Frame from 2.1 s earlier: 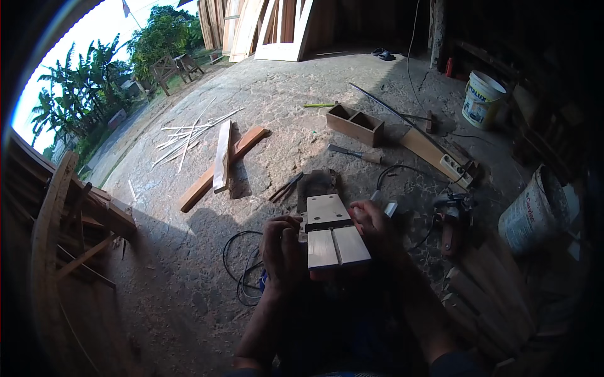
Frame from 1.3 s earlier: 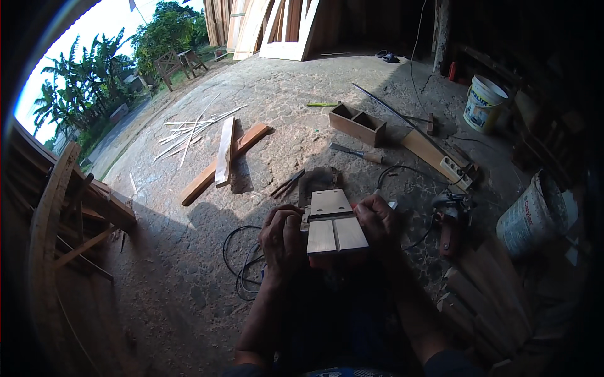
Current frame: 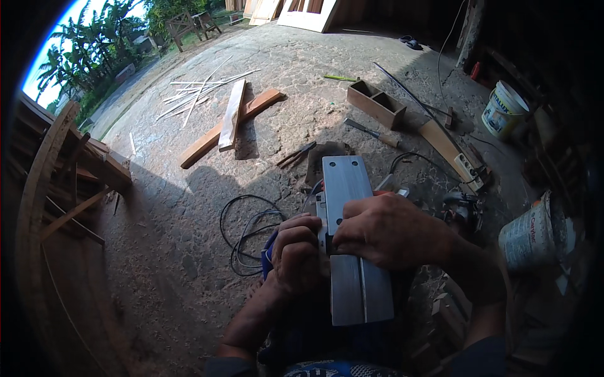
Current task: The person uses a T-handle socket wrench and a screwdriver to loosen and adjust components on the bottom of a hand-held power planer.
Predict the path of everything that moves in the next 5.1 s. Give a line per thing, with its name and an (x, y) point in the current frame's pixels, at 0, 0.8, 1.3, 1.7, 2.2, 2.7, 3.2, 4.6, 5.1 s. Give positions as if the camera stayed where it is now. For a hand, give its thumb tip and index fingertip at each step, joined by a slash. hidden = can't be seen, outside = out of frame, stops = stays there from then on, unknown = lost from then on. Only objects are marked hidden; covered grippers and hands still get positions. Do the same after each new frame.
left hand: (327, 252)/(313, 245) (328, 252)/(318, 244) (325, 252)/(318, 245) (327, 253)/(319, 245) (327, 251)/(320, 243) (323, 254)/(317, 248) (324, 254)/(317, 248) (333, 258)/(335, 242) (329, 257)/(334, 244)
right hand: (344, 248)/(353, 244) (361, 249)/(366, 240) (361, 252)/(367, 246) (346, 254)/(348, 245) (349, 253)/(344, 249) (380, 254)/(381, 245) (381, 254)/(380, 248) (345, 250)/(359, 247) (385, 247)/(388, 243)

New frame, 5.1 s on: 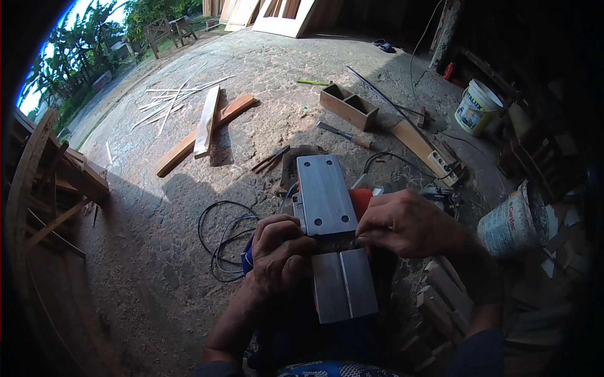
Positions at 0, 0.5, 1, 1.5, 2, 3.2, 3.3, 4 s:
red power planer with metal sole: (334, 238) (335, 238) (334, 238) (334, 238) (332, 234) (330, 204) (331, 202) (333, 229)
left hand: (309, 253)/(313, 241) (302, 249)/(309, 241) (301, 249)/(294, 241) (296, 249)/(291, 241) (294, 237)/(292, 235) (289, 188)/(293, 193) (289, 188)/(293, 193) (294, 232)/(292, 229)
right hand: (363, 240)/(366, 236) (359, 244)/(363, 238) (338, 242)/(348, 237) (319, 247)/(324, 240) (353, 236)/(356, 230) (358, 189)/(355, 194) (358, 189)/(355, 194) (342, 231)/(344, 226)

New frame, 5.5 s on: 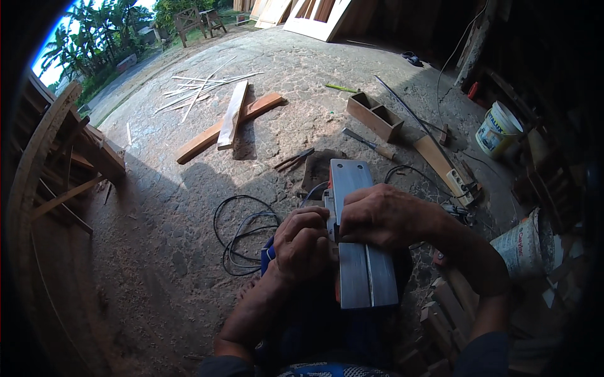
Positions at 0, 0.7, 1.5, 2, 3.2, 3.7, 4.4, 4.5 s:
red power planer with metal sole: (361, 234) (361, 235) (361, 236) (359, 232) (357, 215) (359, 212) (357, 210) (354, 209)
left hand: (328, 232)/(322, 233) (329, 239)/(322, 237) (325, 235)/(322, 234) (325, 225)/(321, 231) (318, 196)/(318, 202) (316, 194)/(319, 200) stops
right hand: (347, 238)/(357, 234) (348, 242)/(356, 240) (342, 238)/(360, 236) (382, 239)/(382, 233) (384, 201)/(380, 205) (398, 199)/(367, 194) (386, 200)/(380, 204) (383, 200)/(378, 204)

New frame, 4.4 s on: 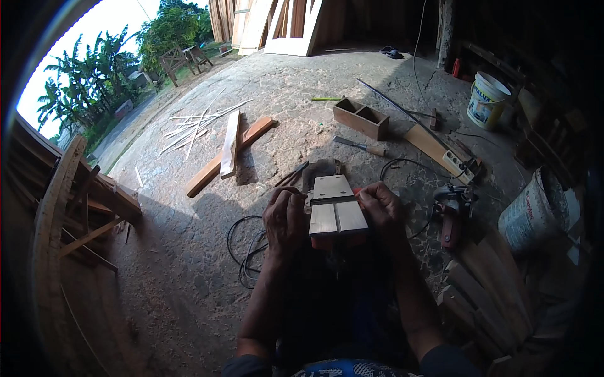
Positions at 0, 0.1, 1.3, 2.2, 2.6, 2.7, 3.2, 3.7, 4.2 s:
left hand: (297, 198)/(302, 201) (297, 198)/(301, 202) (297, 197)/(301, 199) (304, 202)/(302, 198) (306, 202)/(302, 198) (305, 202)/(302, 198) (304, 200)/(303, 198) (303, 199)/(303, 196) (306, 199)/(309, 183)

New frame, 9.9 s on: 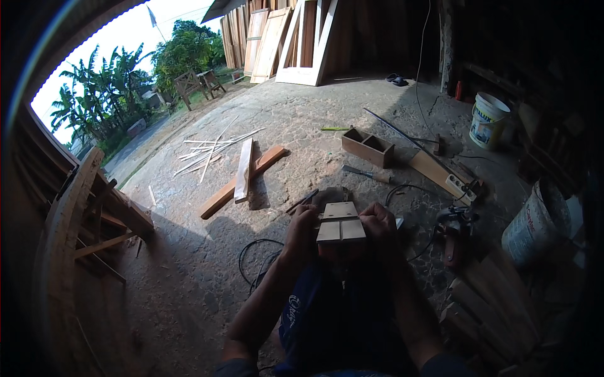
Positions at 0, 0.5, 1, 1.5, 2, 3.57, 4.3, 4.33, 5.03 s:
red power planer with metal sole: (341, 225) (336, 225) (334, 224) (329, 232) (339, 227) (300, 266) (341, 258) (341, 258) (344, 254)
T-handle socket wrench: hidden hidden hidden hidden hidden (356, 253) (387, 216) (388, 209) (381, 196)
left hand: (320, 212)/(324, 208) (311, 214)/(319, 211) (308, 216)/(316, 213) (303, 230)/(309, 221) (314, 224)/(317, 211) (294, 258)/(291, 243) (301, 278)/(292, 253) (302, 277)/(293, 252) (315, 265)/(306, 240)
right hand: (363, 216)/(362, 220) (361, 218)/(359, 220) (361, 217)/(359, 213) (357, 224)/(354, 219) (364, 217)/(361, 215) (354, 270)/(355, 268) (370, 210)/(373, 202) (375, 199)/(377, 191) (438, 34)/(404, 44)

